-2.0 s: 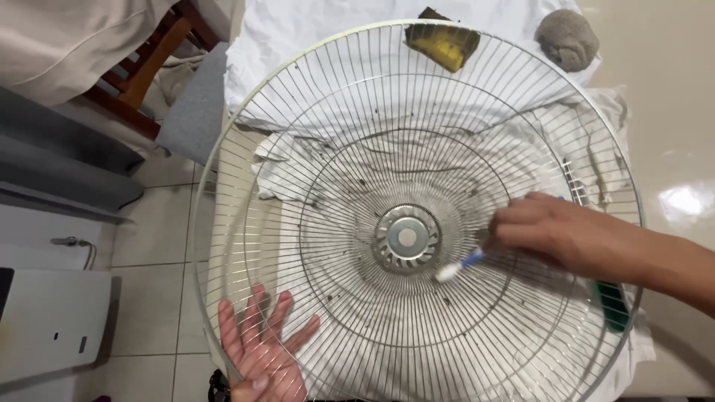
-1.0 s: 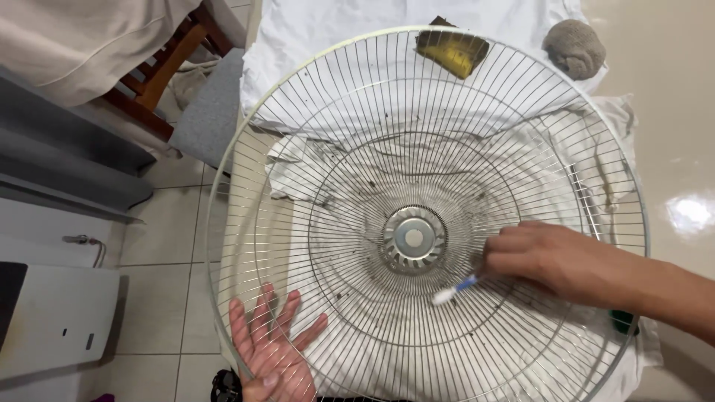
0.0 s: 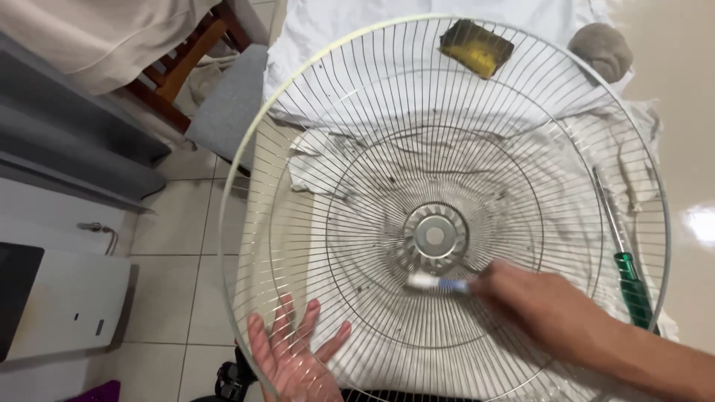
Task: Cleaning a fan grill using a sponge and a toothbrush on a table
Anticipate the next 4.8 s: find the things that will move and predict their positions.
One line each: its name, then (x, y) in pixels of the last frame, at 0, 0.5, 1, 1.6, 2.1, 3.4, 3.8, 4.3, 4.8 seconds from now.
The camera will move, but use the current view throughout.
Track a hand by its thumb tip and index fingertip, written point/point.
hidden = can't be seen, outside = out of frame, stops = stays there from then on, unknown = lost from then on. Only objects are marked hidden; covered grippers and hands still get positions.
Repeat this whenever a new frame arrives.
round wire fan grill: (435, 236) (442, 238) (450, 236) (452, 230) (459, 235) (467, 236) (469, 239) (473, 238) (463, 241)
blue and white toothbrush: (455, 286) (450, 302) (454, 281) (429, 267) (438, 232) (421, 211) (401, 187) (423, 188) (448, 190)
left hand: (290, 377)/(255, 317) (264, 381)/(261, 353) (299, 367)/(358, 358) (277, 386)/(362, 358) (282, 382)/(359, 356) (282, 383)/(339, 349) (299, 371)/(349, 357) (292, 368)/(355, 361) (244, 378)/(276, 346)
right hand: (485, 312)/(481, 302) (478, 323)/(468, 307) (476, 313)/(465, 293) (460, 294)/(450, 272) (469, 231)/(460, 215) (457, 197)/(432, 189) (448, 166)/(420, 165) (463, 167)/(445, 157) (483, 169)/(461, 167)

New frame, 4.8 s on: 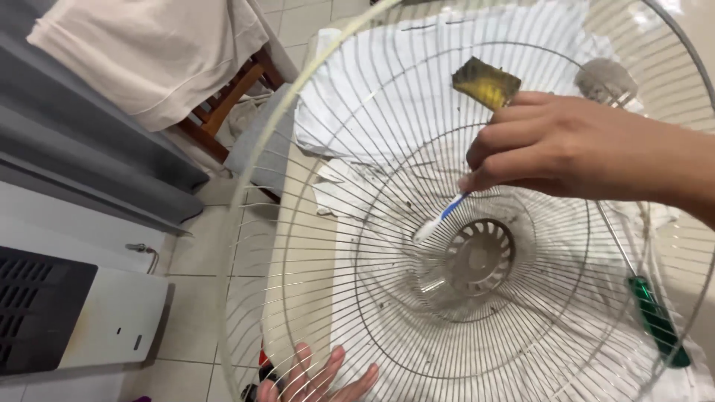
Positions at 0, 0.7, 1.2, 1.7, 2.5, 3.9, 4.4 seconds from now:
round wire fan grill: (478, 257) (470, 254) (471, 257) (475, 257) (465, 258) (460, 260) (460, 263)
blue and white toothbrush: (455, 204) (428, 165) (426, 158) (461, 161) (481, 167) (540, 133) (547, 151)
left hand: (272, 384)/(302, 352) (265, 380)/(297, 347) (267, 356)/(305, 328) (279, 365)/(295, 329) (270, 366)/(277, 333) (263, 353)/(292, 330) (266, 352)/(296, 329)
right hand: (485, 185)/(466, 184) (460, 165)/(458, 157) (456, 152)/(461, 149) (490, 156)/(488, 151) (516, 162)/(510, 155) (570, 165)/(565, 144) (575, 183)/(567, 165)

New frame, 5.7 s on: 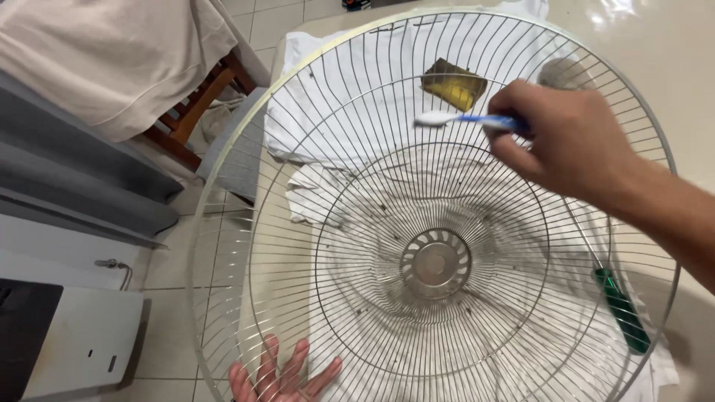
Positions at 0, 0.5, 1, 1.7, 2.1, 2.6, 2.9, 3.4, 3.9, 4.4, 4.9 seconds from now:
round wire fan grill: (435, 264) (435, 264) (423, 261) (437, 272) (435, 273) (390, 250) (379, 242) (388, 233) (374, 207) (395, 52) (391, 6)
blue and white toothbrush: (477, 119) (451, 136) (468, 117) (496, 84) (494, 78) (492, 131) (485, 191) (472, 303) (679, 169) (695, 112) (714, 44)
left hand: (239, 368)/(270, 342) (239, 368)/(269, 341) (233, 353)/(264, 330) (257, 366)/(245, 333) (244, 352)/(260, 320) (228, 380)/(210, 352) outside/(219, 344) (272, 391)/(235, 327) (249, 380)/(214, 314) (187, 233)/(174, 202) (201, 166)/(189, 144)
right hand: (491, 135)/(490, 122) (455, 142)/(458, 133) (594, 122)/(562, 104) (467, 128)/(464, 107) (459, 128)/(464, 101) (488, 156)/(474, 148) (645, 110)/(635, 110) (487, 310)/(466, 299) (633, 187)/(624, 151) (661, 82)/(675, 60) (630, 53)/(655, 44)

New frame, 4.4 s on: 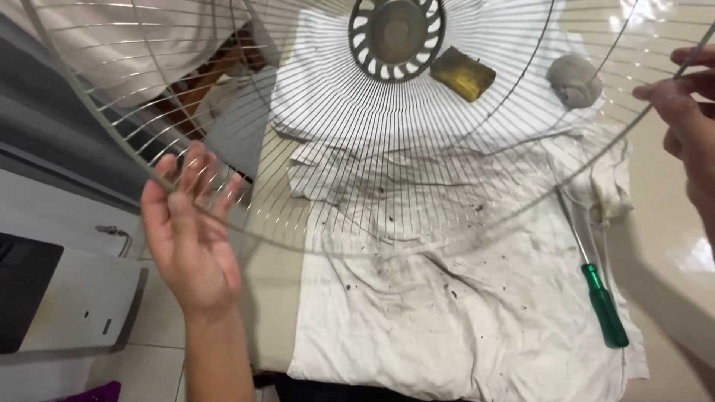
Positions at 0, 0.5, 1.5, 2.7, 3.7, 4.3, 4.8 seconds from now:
round wire fan grill: (397, 33) outside (416, 218) (413, 246) (416, 242) stops
blue and white toothbrush: (687, 118) (711, 50) (644, 195) (480, 324) (457, 356) (462, 364) (471, 288)
left hand: (182, 195)/(171, 164) (200, 134)/(190, 112) (258, 210)/(250, 210) (277, 237)/(275, 208) stops
right hand: (657, 85)/(673, 65) (630, 54)/(655, 47) (619, 198)/(590, 199) (520, 328)/(493, 308) (506, 366)/(470, 337) (504, 370)/(473, 344) (518, 329)/(485, 296)

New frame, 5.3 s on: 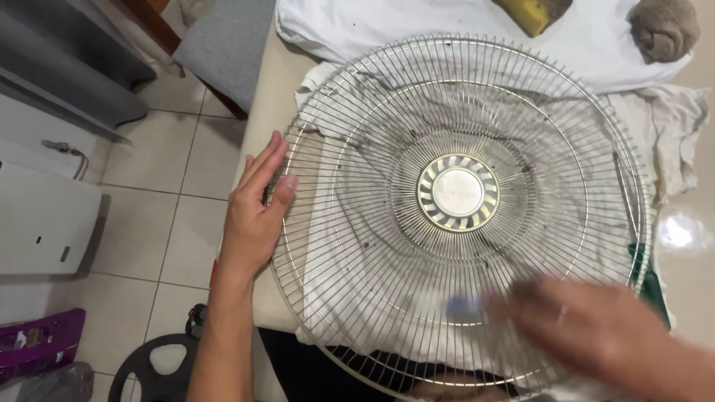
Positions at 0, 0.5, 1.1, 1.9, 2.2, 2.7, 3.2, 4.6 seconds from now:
blue and white toothbrush: (465, 305) (472, 216) (466, 124) (433, 83) (484, 119) (498, 91) (444, 172) (457, 256)
right hand: (510, 336)/(486, 293) (515, 222)/(488, 201) (504, 119)/(473, 109) (467, 88)/(447, 74) (516, 115)/(485, 108) (528, 108)/(507, 96) (491, 175)/(457, 161) (504, 270)/(475, 247)

